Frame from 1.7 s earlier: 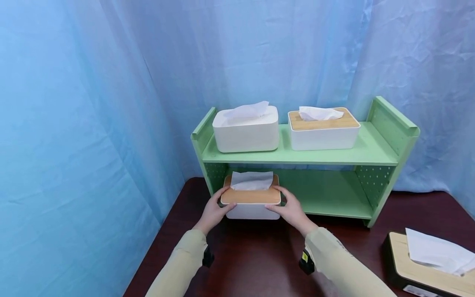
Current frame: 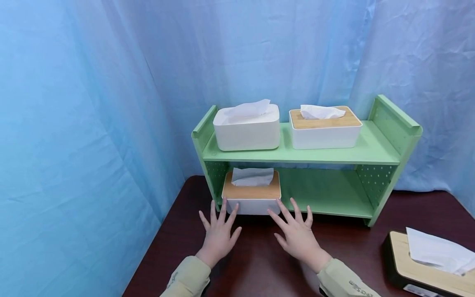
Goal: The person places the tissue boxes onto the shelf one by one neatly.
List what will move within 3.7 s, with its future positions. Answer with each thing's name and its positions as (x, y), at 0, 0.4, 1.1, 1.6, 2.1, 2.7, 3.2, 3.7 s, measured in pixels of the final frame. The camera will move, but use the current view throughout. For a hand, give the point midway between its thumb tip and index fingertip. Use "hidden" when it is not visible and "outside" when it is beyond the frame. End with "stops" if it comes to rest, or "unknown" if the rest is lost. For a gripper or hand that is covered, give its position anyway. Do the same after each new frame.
white tissue box with wooden lid: (252, 191) (251, 189) (250, 180) (250, 177) stops
left hand: (243, 215) (242, 210) (243, 199) unknown
right hand: (275, 221) (274, 216) (271, 206) (270, 201) (270, 200) (274, 205) (285, 208) (323, 221)

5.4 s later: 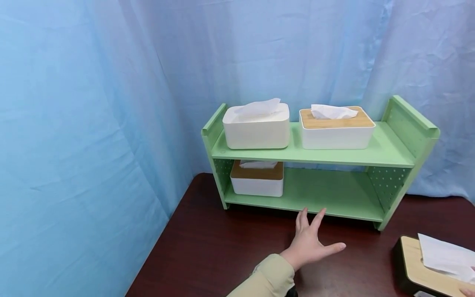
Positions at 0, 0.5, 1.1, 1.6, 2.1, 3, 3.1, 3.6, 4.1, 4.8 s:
black tissue box with wooden lid: hidden hidden (400, 261) (371, 256) (359, 256) (351, 255) (349, 252) (337, 222) (328, 214) (328, 210)
left hand: (337, 225) (349, 231) (351, 241) (354, 251) (345, 253) (334, 255) (332, 253) (320, 225) (312, 218) (314, 212)

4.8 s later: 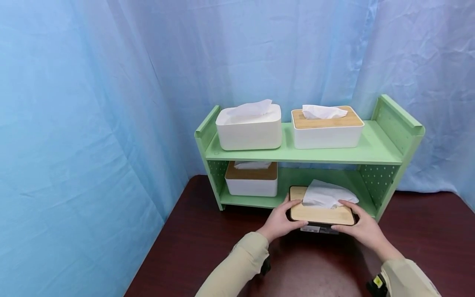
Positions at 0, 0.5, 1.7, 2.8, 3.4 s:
black tissue box with wooden lid: (321, 209) (321, 205) (321, 203) (320, 191) (321, 185)
left hand: (307, 210) (307, 204) (311, 224) (314, 213) (315, 208)
right hand: (337, 211) (339, 206) (348, 217) (336, 218) (334, 211)

